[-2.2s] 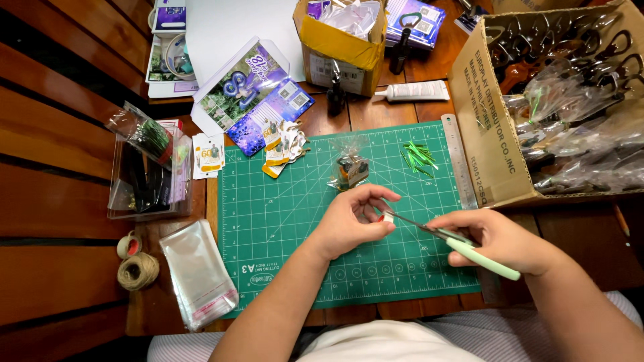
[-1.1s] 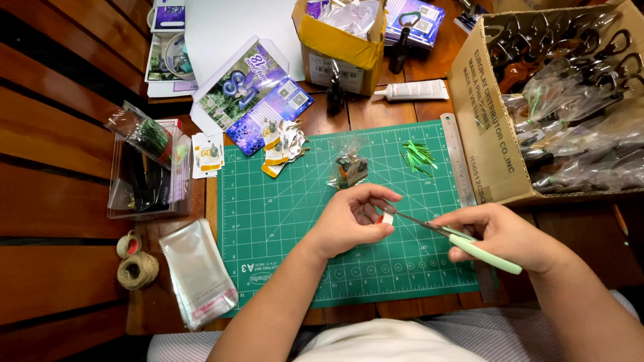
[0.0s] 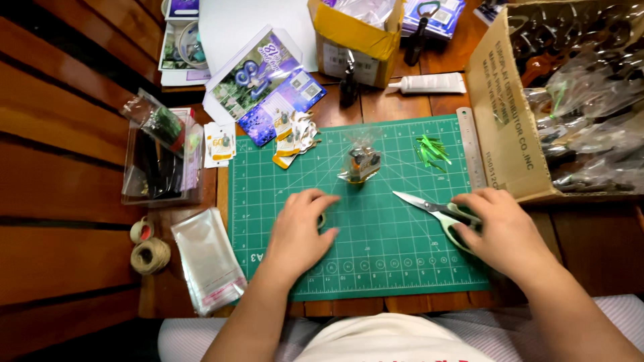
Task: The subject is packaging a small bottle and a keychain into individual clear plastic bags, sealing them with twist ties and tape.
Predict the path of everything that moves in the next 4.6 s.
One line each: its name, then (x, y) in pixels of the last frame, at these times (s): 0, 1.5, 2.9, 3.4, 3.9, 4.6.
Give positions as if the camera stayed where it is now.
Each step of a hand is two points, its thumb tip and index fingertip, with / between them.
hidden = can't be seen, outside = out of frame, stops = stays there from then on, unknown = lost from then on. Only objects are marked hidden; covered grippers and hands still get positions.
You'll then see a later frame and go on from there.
small amber bottle in a clear bag with tag: (360, 164) (361, 161) (349, 161) (354, 157) (361, 154) (369, 152)
left hand: (334, 234)/(336, 200) (365, 185)/(356, 175) (371, 176)/(354, 146) (374, 172)/(356, 140) (385, 163)/(363, 134) (383, 155)/(358, 131)
right hand: (453, 231)/(451, 205) (401, 177)/(410, 158) (389, 156)/(403, 132) (391, 154)/(407, 122) (399, 142)/(425, 102) (421, 144)/(461, 97)

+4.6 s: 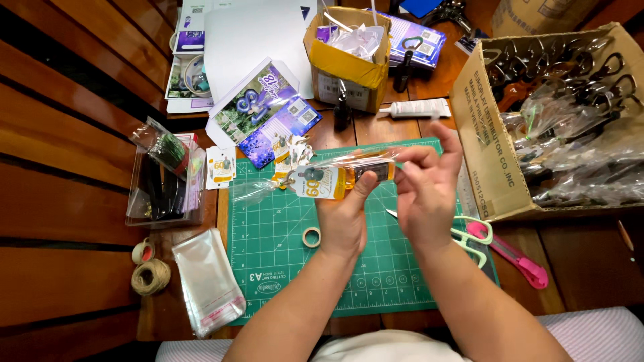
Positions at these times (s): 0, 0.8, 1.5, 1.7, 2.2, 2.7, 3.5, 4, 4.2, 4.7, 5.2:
small amber bottle in a clear bag with tag: (360, 173) (387, 171) (371, 170) (367, 169) (365, 169) (363, 178) (359, 165) (361, 166) stops
left hand: (374, 175)/(350, 153) (363, 188)/(359, 181) (377, 180)/(358, 164) (379, 181)/(362, 151) (380, 182)/(373, 141) (372, 173)/(369, 152) (368, 170)/(363, 144) (364, 171)/(361, 154) (367, 173)/(364, 157) (370, 175)/(369, 162) (372, 176)/(371, 163)
right hand: (407, 165)/(441, 123) (404, 176)/(406, 101) (385, 172)/(376, 110) (381, 170)/(362, 120) (376, 160)/(356, 107) (377, 159)/(353, 104) (367, 149)/(363, 69) (388, 120)/(386, 97) (389, 137)/(392, 139) (384, 158)/(385, 161) (383, 157)/(390, 156)

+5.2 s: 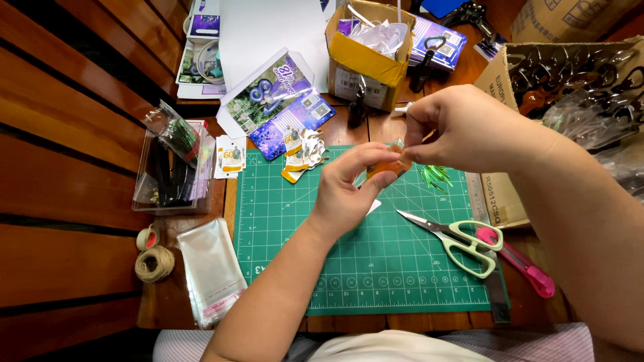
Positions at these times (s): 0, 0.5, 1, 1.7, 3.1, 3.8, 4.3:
small amber bottle in a clear bag with tag: (387, 165) (388, 168) (383, 170) (377, 162) (367, 170) (390, 159) (379, 170)
left hand: (395, 174)/(397, 160) (396, 178)/(380, 157) (391, 179)/(369, 159) (383, 172)/(356, 153) (348, 159)/(364, 150) (376, 174)/(347, 153) (372, 168)/(370, 155)
right hand: (408, 155)/(415, 154) (404, 158)/(414, 157) (392, 165)/(407, 151) (399, 152)/(382, 137) (379, 201)/(400, 171) (415, 137)/(410, 131) (399, 143)/(399, 144)

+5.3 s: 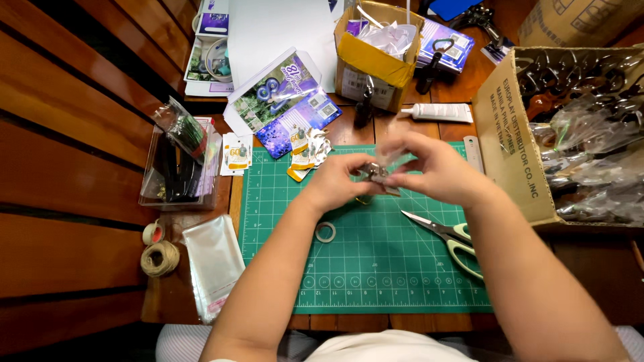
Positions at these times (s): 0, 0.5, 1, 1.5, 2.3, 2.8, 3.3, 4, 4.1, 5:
small roll of clear tape: (325, 232) (325, 232) (325, 232) (326, 231) (389, 224) (401, 221) (404, 226) (403, 226) (403, 226) (375, 225)
left hand: (386, 192)/(384, 170) (378, 215)/(376, 172) (370, 195)/(372, 164) (323, 253)/(319, 242) (391, 237)/(386, 231) (407, 233)/(400, 234) (410, 233)/(399, 239) (414, 237)/(402, 204) (413, 236)/(401, 203) (383, 234)/(384, 209)
right hand: (387, 184)/(379, 155) (392, 178)/(392, 166) (394, 178)/(393, 155) (387, 213)/(386, 196) (396, 216)/(390, 207) (405, 208)/(402, 209) (414, 201)/(411, 207) (411, 199)/(408, 202) (412, 198)/(408, 201) (473, 264)/(461, 229)

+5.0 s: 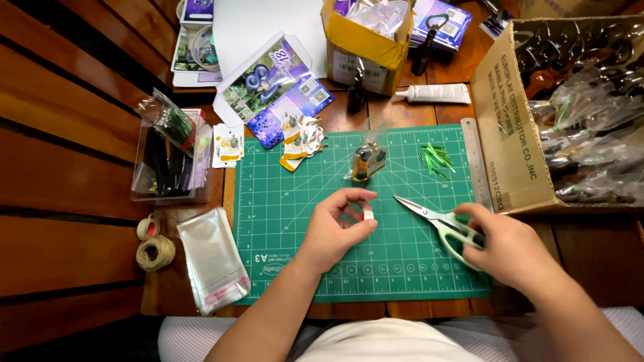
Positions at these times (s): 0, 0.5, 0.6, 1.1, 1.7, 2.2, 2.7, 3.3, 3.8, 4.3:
scissors with pale green handles: (440, 219) (436, 236) (432, 230) (429, 231) (426, 228) (422, 229) (420, 215) (424, 218) stops
small roll of clear tape: (366, 213) (360, 214) (360, 215) (365, 216) (367, 216) (365, 218) (319, 219) stops
left hand: (375, 222)/(375, 197) (366, 223)/(370, 197) (368, 224)/(372, 198) (373, 224)/(378, 199) (375, 224)/(380, 199) (372, 224)/(379, 191) (329, 222)/(324, 187) (398, 234)/(390, 187) (393, 226)/(394, 190) (373, 180)/(363, 140)
right hand: (470, 249)/(457, 213) (452, 274)/(420, 228) (447, 268)/(419, 225) (450, 268)/(414, 225) (435, 259)/(411, 223) (431, 259)/(410, 225) (435, 240)/(428, 210) (417, 200)/(389, 192) (405, 201)/(394, 201) (442, 191)/(449, 177)

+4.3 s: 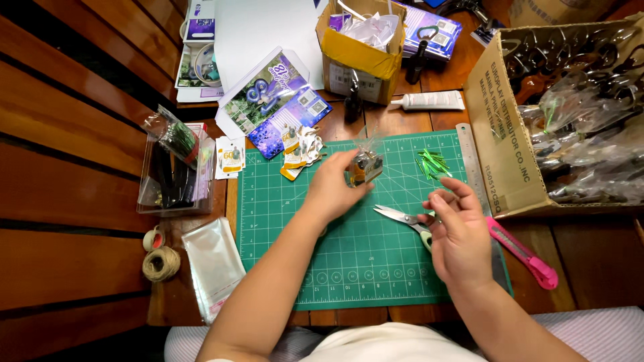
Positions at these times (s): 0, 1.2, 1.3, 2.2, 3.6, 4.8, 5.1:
small amber bottle in a clear bag with tag: (363, 168) (374, 156) (374, 156) (370, 164) (365, 160) (367, 164) (367, 165)
left hand: (370, 188)/(359, 149) (393, 152)/(379, 146) (392, 154)/(379, 146) (374, 157)/(377, 158) (384, 157)/(367, 153) (374, 165)/(372, 155) (371, 165)/(371, 161)
right hand: (437, 197)/(443, 183) (406, 176)/(441, 147) (407, 175)/(441, 146) (409, 165)/(438, 150) (404, 160)/(412, 163) (398, 172)/(409, 169) (396, 172)/(417, 169)

